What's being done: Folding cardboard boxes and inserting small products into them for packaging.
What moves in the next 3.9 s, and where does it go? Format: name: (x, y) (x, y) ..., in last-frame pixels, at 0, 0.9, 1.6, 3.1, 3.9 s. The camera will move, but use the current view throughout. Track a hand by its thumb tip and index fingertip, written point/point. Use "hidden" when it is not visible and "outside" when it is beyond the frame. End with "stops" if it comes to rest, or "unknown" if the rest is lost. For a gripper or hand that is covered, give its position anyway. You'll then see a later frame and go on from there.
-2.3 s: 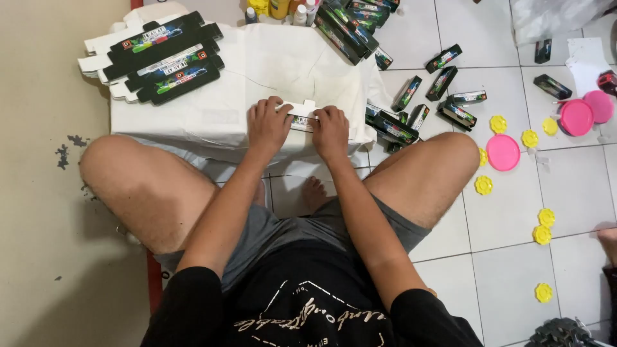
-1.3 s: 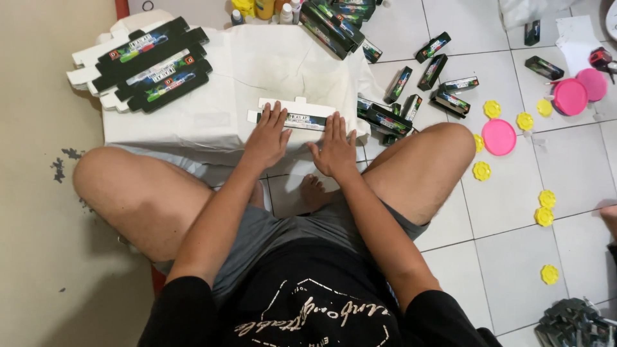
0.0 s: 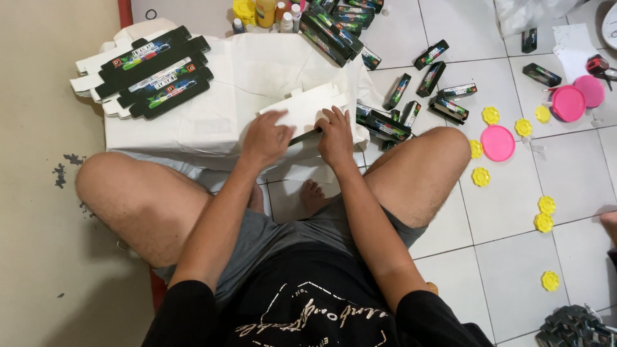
black and white cardboard box blank: (301, 114) (281, 116) (297, 108) (295, 120) (294, 118)
left hand: (290, 128)/(286, 135) (270, 120)/(250, 100) (286, 137)/(290, 130) (294, 130)/(298, 122) (294, 144)/(290, 118)
right hand: (326, 132)/(317, 129) (317, 131)/(309, 116) (310, 137)/(309, 133) (305, 127)/(305, 129) (302, 133)/(297, 119)

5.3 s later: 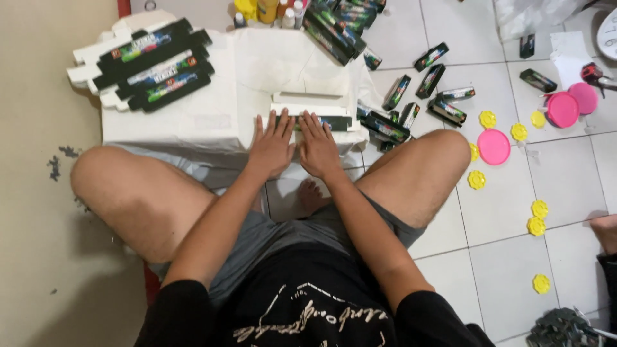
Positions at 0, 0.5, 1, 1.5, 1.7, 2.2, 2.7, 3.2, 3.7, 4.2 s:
black and white cardboard box blank: (310, 113) (307, 116) (302, 111) (301, 114) (299, 117) (299, 113) (301, 122) (300, 113) stops
left hand: (293, 144)/(292, 119) (302, 153)/(310, 123) (298, 156)/(300, 123) (293, 136)/(292, 120) (290, 137)/(292, 116) (288, 131)/(292, 129) (285, 134)/(292, 116) (283, 130)/(287, 104) (282, 126)/(287, 110) (287, 128)/(296, 119)
right hand: (302, 145)/(300, 119) (315, 124)/(315, 127) (301, 143)/(303, 117) (316, 138)/(324, 120) (307, 140)/(313, 118) (313, 139)/(314, 136) (313, 136)/(315, 129) (303, 133)/(301, 118) (302, 134)/(302, 116) (306, 136)/(311, 123)

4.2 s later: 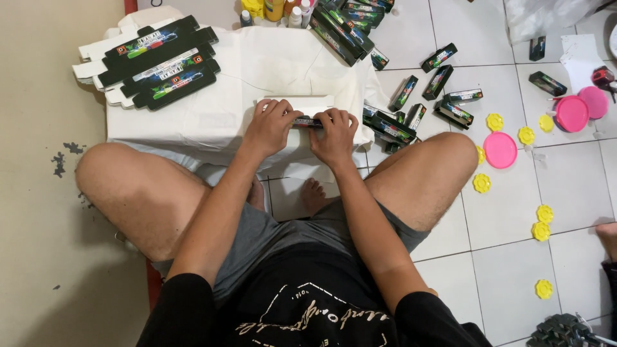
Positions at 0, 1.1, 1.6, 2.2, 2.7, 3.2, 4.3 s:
black and white cardboard box blank: (303, 112) (301, 105) (307, 95) (308, 94) (306, 94) (309, 96) (303, 96)
left hand: (289, 123)/(298, 115) (290, 112)/(277, 93) (294, 126)/(304, 116) (287, 117)/(294, 104) (288, 122)/(284, 102) (289, 124)/(287, 113) (303, 149)/(296, 128)
right hand: (309, 131)/(314, 118) (325, 129)/(333, 110) (316, 138)/(314, 111) (310, 127)/(310, 109) (315, 125)/(334, 104) (318, 123)/(338, 107) (323, 153)/(316, 126)

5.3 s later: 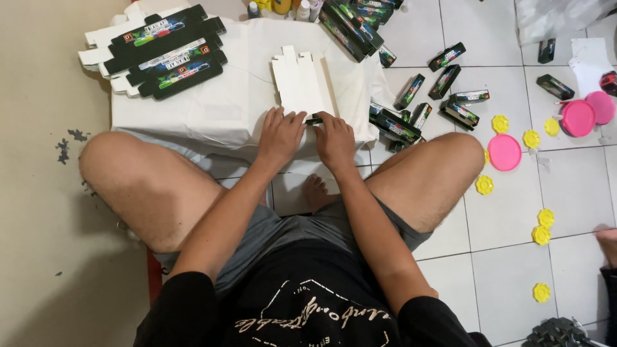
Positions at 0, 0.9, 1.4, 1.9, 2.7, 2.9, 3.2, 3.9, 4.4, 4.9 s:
left hand: (305, 124)/(305, 112) (300, 118)/(301, 117) (304, 118)/(305, 110) (299, 111)/(300, 106) (296, 141)/(300, 116) (295, 142)/(301, 116) (298, 147)/(300, 119) (303, 149)/(301, 116) (304, 154)/(302, 120) (274, 120)/(277, 101)
right hand: (315, 128)/(318, 114) (311, 129)/(312, 116) (307, 134)/(311, 114) (303, 145)/(304, 117) (304, 157)/(303, 116) (302, 156)/(304, 116) (303, 150)/(302, 111) (308, 155)/(306, 115) (309, 157)/(311, 114) (309, 130)/(322, 107)

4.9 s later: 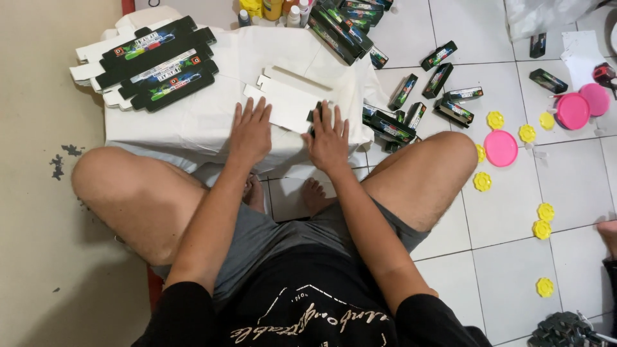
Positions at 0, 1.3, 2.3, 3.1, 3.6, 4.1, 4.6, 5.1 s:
left hand: (268, 125)/(271, 107) (289, 141)/(292, 134) (295, 140)/(293, 131) (295, 137)/(299, 129) (304, 141)/(303, 122) (298, 151)/(302, 122) (295, 135)/(300, 130) (296, 117)/(297, 111)
right hand: (303, 134)/(316, 111) (305, 141)/(304, 132) (310, 135)/(307, 124) (306, 126)/(312, 118) (306, 143)/(309, 124) (310, 144)/(311, 125) (306, 140)/(306, 130) (304, 131)/(306, 119)

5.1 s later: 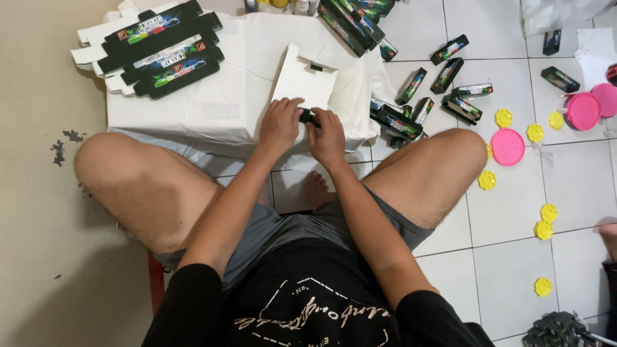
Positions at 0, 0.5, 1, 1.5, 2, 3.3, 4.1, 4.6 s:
left hand: (301, 110)/(303, 103) (299, 108)/(302, 105) (298, 130)/(302, 110) (301, 140)/(302, 116) (301, 143)/(303, 113) (292, 104)/(291, 105) (297, 131)/(292, 108) (286, 127)/(287, 107)
right hand: (308, 124)/(311, 112) (311, 116)/(308, 109) (306, 122)/(305, 109) (307, 149)/(308, 118) (310, 153)/(308, 119) (305, 148)/(305, 111) (309, 147)/(300, 108) (311, 149)/(298, 108)

